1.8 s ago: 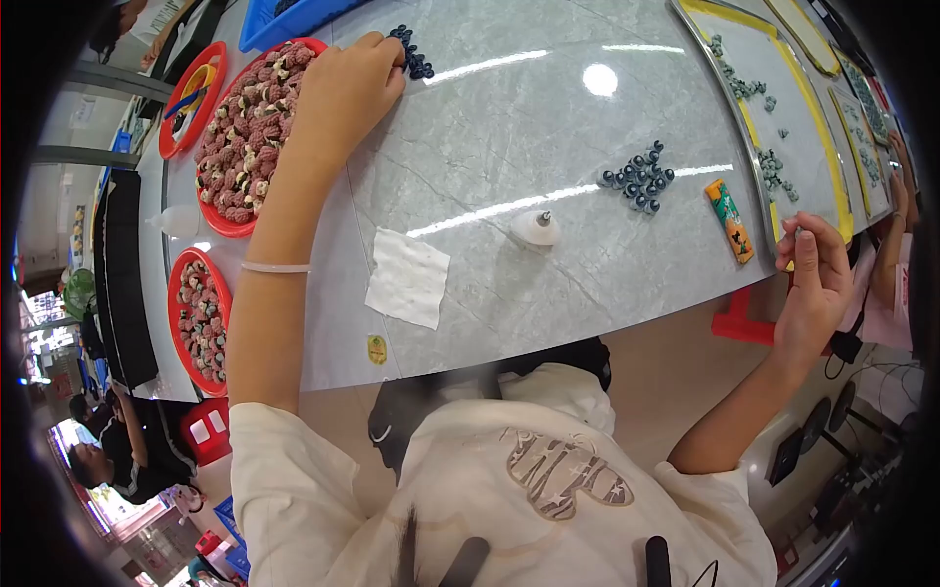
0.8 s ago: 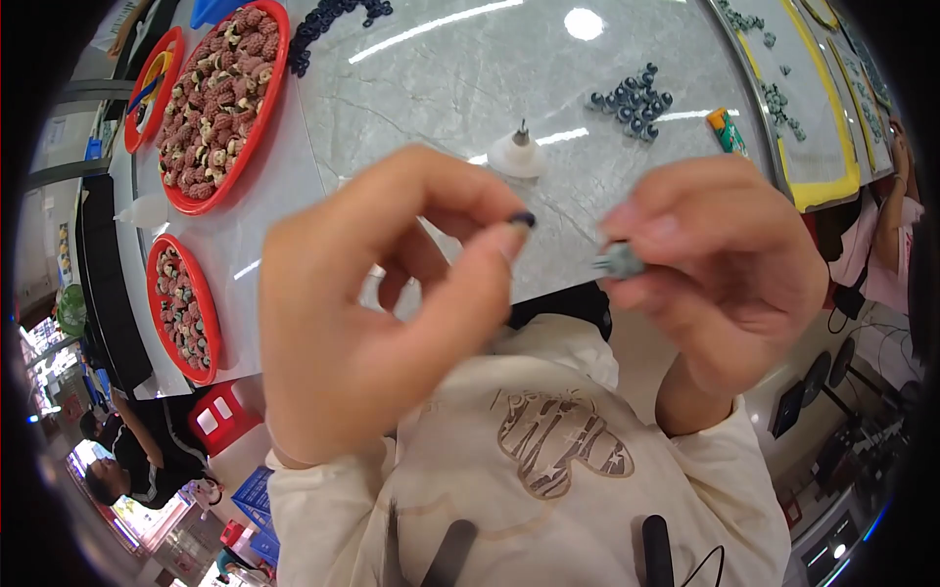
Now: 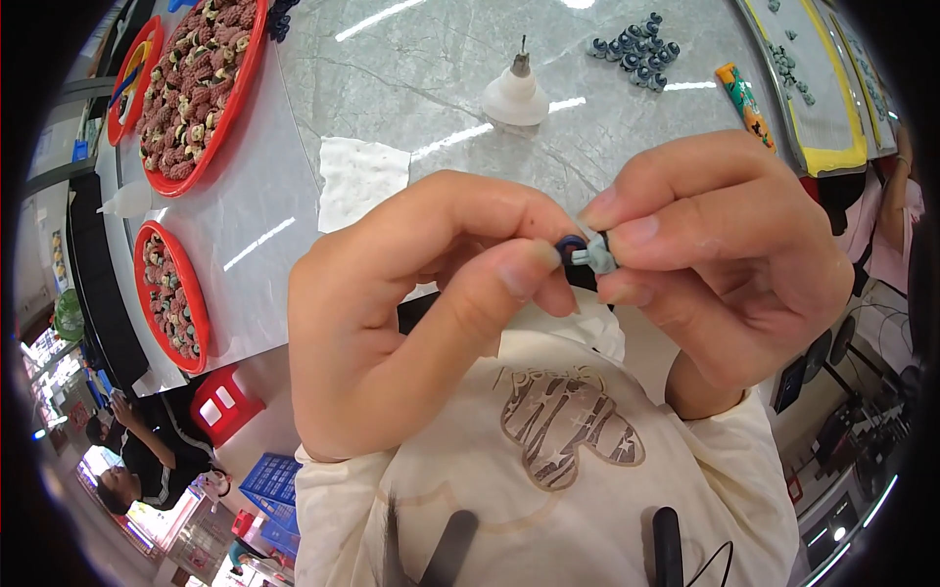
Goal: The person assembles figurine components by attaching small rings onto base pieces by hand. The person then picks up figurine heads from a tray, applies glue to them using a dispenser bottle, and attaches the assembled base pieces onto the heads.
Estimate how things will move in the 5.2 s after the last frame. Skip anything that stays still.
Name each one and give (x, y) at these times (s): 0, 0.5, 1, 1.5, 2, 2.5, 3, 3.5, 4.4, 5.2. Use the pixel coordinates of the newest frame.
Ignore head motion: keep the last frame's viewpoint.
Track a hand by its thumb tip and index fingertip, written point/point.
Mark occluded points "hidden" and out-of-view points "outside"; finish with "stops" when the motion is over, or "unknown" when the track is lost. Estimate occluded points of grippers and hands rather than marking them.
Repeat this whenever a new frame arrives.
gray-green figurine base piece: (596, 254) (593, 260) (581, 206) (576, 254) (557, 242) (552, 231) (545, 224) (545, 222) (525, 198) (703, 93)
small dark blue ring: (570, 249) (557, 252) (557, 217) (551, 237) (545, 257) (544, 241) (530, 235) (534, 233) (510, 207) (699, 93)
left hand: (537, 243)/(531, 217) (532, 255)/(521, 214) (528, 208)/(514, 173) (571, 261)/(537, 235) (542, 295)/(504, 224) (548, 270)/(507, 202) (534, 265)/(503, 198) (518, 244)/(481, 215) (462, 216)/(471, 168) (297, 134)/(296, 101)
right hand: (606, 291)/(636, 254) (587, 283)/(620, 239) (612, 203)/(607, 167) (598, 211)/(572, 214) (586, 218)/(560, 221) (585, 196)/(556, 207) (570, 211)/(555, 203) (584, 217)/(573, 195) (553, 217)/(546, 190) (706, 105)/(702, 81)

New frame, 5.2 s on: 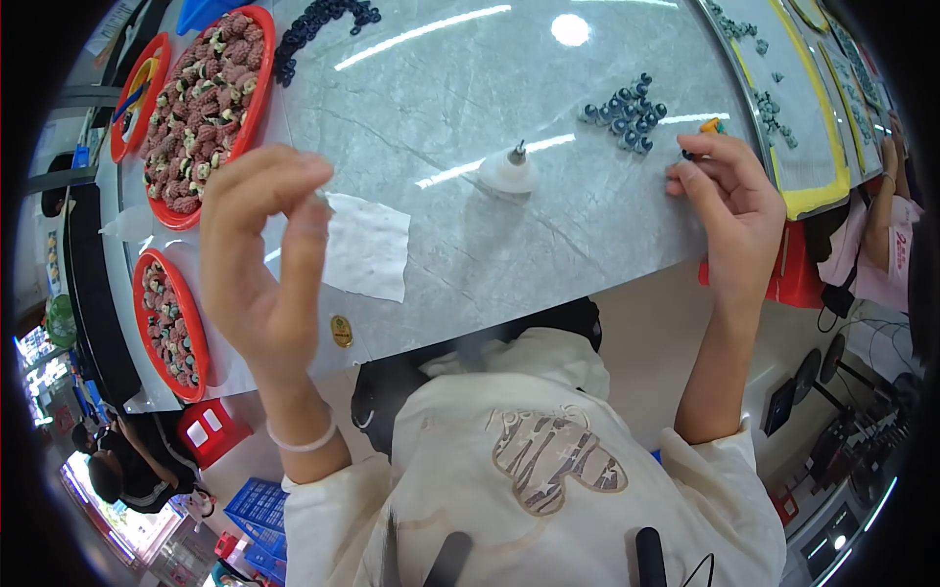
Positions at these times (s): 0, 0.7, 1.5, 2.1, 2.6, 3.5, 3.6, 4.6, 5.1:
gray-green figurine base piece: hidden hidden (769, 138) (639, 285) (525, 353) (507, 353) (514, 354) (689, 159) hidden
small dark blue ring: hidden hidden (380, 263) (531, 364) (512, 362) (495, 374) (501, 377) (693, 155) hidden
left hand: (316, 196)/(316, 166) (351, 30)/(344, 27) (366, 266)/(364, 251) (504, 362)/(505, 340) (496, 368)/(481, 340) (505, 401)/(451, 360) (508, 418)/(455, 367) (355, 260)/(304, 187) (335, 23)/(335, 17)
right hand: (692, 166)/(690, 143) (778, 156)/(782, 138) (782, 148)/(778, 130) (682, 301)/(666, 257) (539, 371)/(551, 329) (523, 373)/(534, 336) (523, 372)/(534, 336) (694, 168)/(693, 143) (726, 158)/(725, 132)

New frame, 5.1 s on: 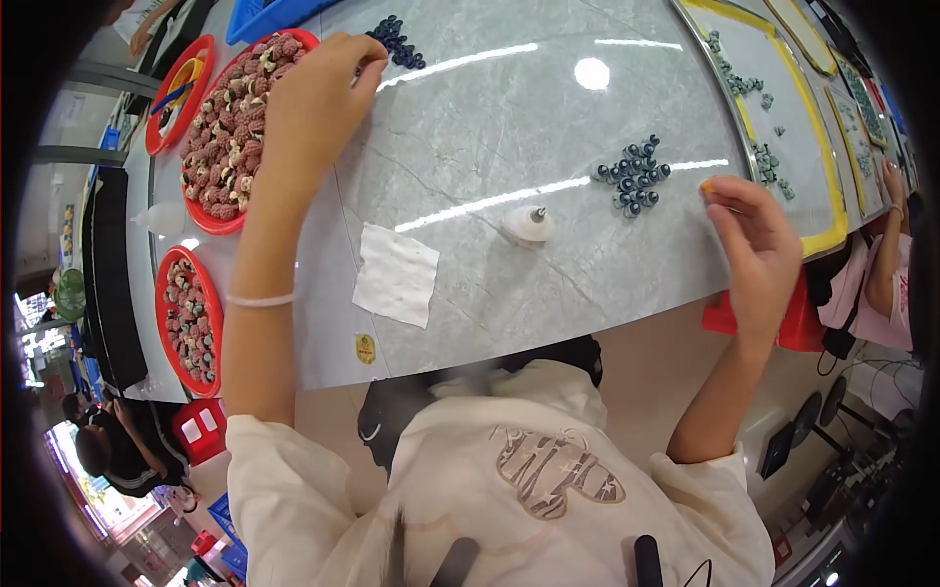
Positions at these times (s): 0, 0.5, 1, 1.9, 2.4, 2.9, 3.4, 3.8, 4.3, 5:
gray-green figurine base piece: hidden hidden (768, 156) (556, 370) (538, 383) (545, 389) (545, 358) (538, 344) (556, 335) hidden
small dark blue ring: hidden hidden (354, 188) (540, 384) (522, 389) (530, 379) (537, 369) (528, 350) (547, 337) hidden
left hand: (381, 65)/(381, 58) (392, 52)/(386, 45) (348, 191)/(348, 177) (550, 393)/(516, 361) (529, 399)/(491, 362) (511, 393)/(517, 386) (530, 395)/(502, 357) (523, 345)/(517, 328) (542, 347)/(528, 310) (418, 293)/(417, 269)
right hand: (719, 212)/(720, 188) (807, 190)/(806, 176) (779, 160)/(776, 142) (577, 393)/(569, 343) (542, 418)/(559, 356) (566, 389)/(549, 354) (564, 366)/(546, 339) (551, 352)/(559, 327) (578, 344)/(588, 317) (731, 205)/(732, 184)

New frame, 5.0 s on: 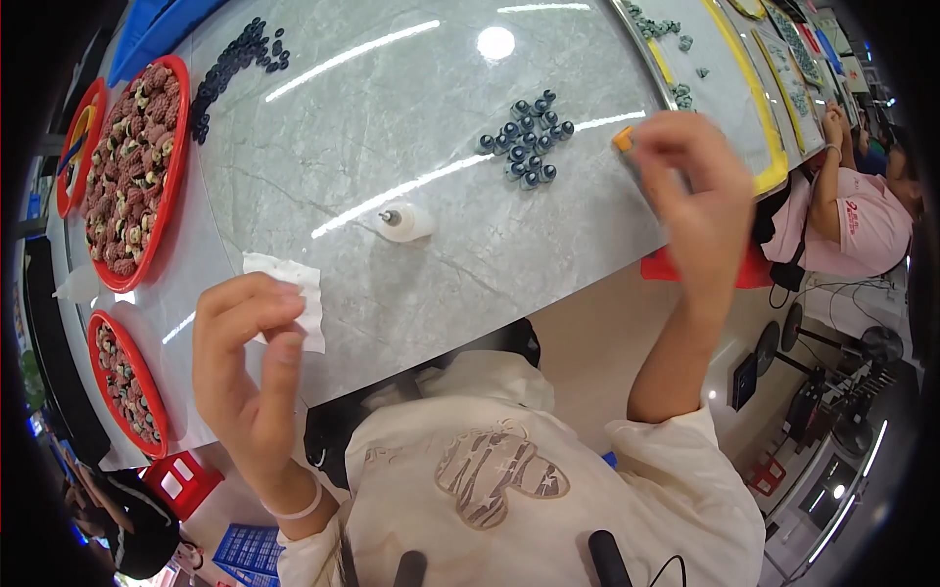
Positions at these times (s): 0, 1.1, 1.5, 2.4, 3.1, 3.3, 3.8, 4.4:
gray-green figurine base piece: hidden hidden (698, 115) (651, 334) (477, 380) (484, 377) (488, 377) (473, 415)
small dark blue ring: hidden hidden hidden (450, 376) (461, 379) (469, 382) (478, 383) (469, 409)
left hand: (291, 331)/(284, 304) (252, 66)/(250, 62) (268, 61)/(266, 51) (434, 392)/(422, 381) (441, 401)/(441, 380) (450, 400)/(453, 380) (463, 395)/(469, 377) (459, 423)/(472, 398)
right hand: (652, 158)/(651, 135) (711, 114)/(713, 107) (712, 120)/(708, 105) (669, 357)/(667, 300) (510, 389)/(486, 388) (521, 382)/(485, 374) (523, 368)/(503, 372) (480, 414)/(498, 426)

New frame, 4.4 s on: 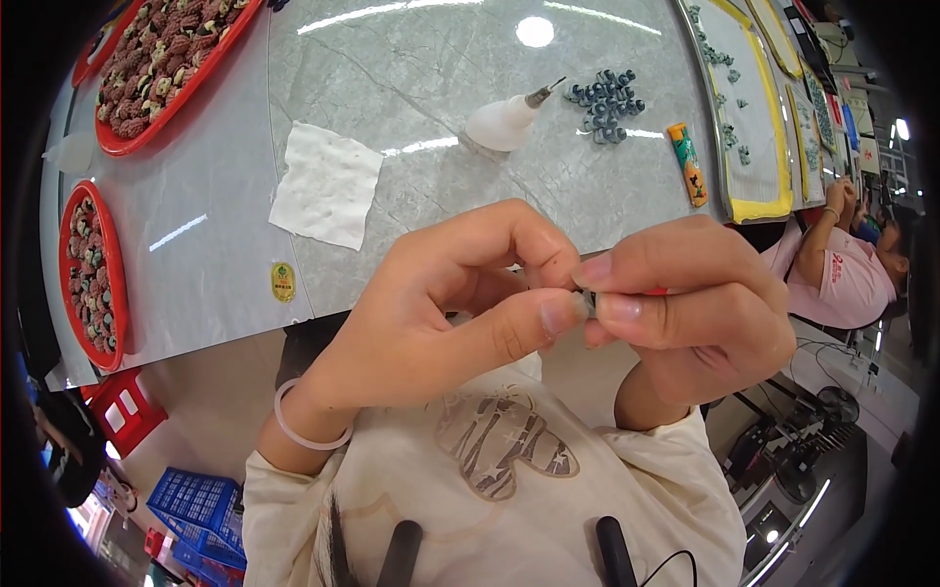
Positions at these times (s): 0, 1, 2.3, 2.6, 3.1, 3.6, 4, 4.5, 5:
gray-green figurine base piece: (587, 302) (628, 223) hidden hidden hidden hidden hidden hidden hidden
small dark blue ring: (579, 299) (620, 232) hidden hidden hidden hidden hidden hidden hidden
gray-green figurine base piece: hidden hidden hidden (761, 167) (764, 191) (611, 240) (587, 259) (567, 316) (577, 347)
small dark blue ring: hidden hidden hidden hidden outside (589, 259) (560, 256) (546, 318) (556, 355)
left hand: (572, 311)/(575, 291) (544, 281)/(557, 227) outside outside outside (573, 264)/(543, 223) (537, 274)/(536, 217) (504, 317)/(541, 338) (525, 329)/(561, 340)
right hand: (586, 308)/(626, 307) (634, 251)/(645, 215) (743, 148)/(740, 132) (774, 164)/(771, 150) (764, 203)/(773, 184) (601, 266)/(650, 210) (572, 277)/(631, 252) (579, 322)/(626, 316) (584, 342)/(632, 344)

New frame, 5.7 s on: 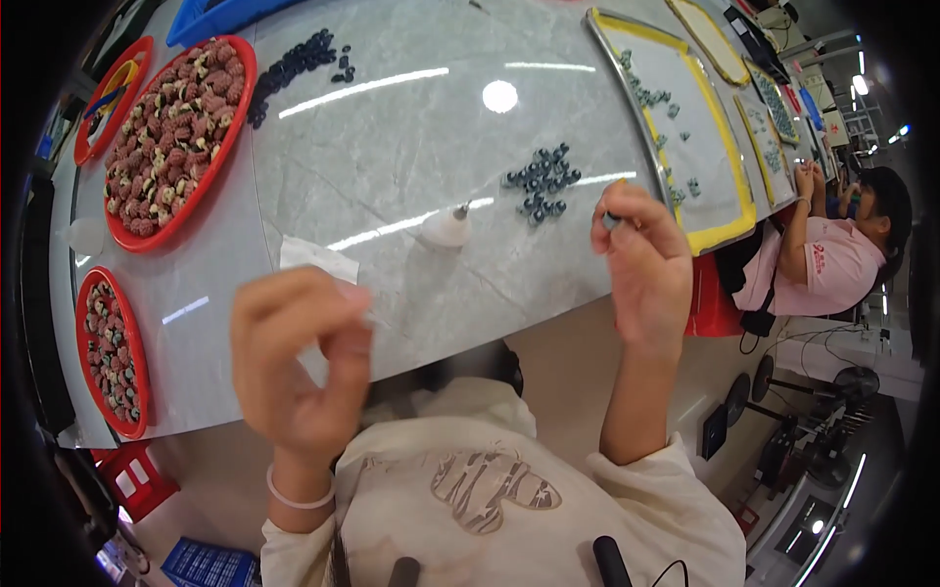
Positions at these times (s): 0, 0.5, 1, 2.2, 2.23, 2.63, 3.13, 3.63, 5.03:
gray-green figurine base piece: hidden hidden hidden (645, 243) (633, 256) (512, 354) (502, 377) (605, 218) hidden
small dark blue ring: hidden hidden hidden (442, 291) (459, 314) (496, 354) (496, 376) (602, 218) hidden
left hand: (366, 321)/(355, 297) (317, 284)/(297, 243) (242, 171)/(252, 146) (410, 281)/(393, 261) (432, 314)/(414, 291) (472, 378)/(468, 356) (488, 393)/(471, 362) (405, 339)/(401, 314) (350, 78)/(345, 74)
right hand: (618, 242)/(621, 203) (604, 216)/(605, 196) (692, 198)/(691, 188) (646, 254)/(652, 220) (640, 267)/(643, 230) (521, 368)/(532, 346) (510, 378)/(527, 386) (603, 232)/(605, 209) (716, 221)/(712, 209)

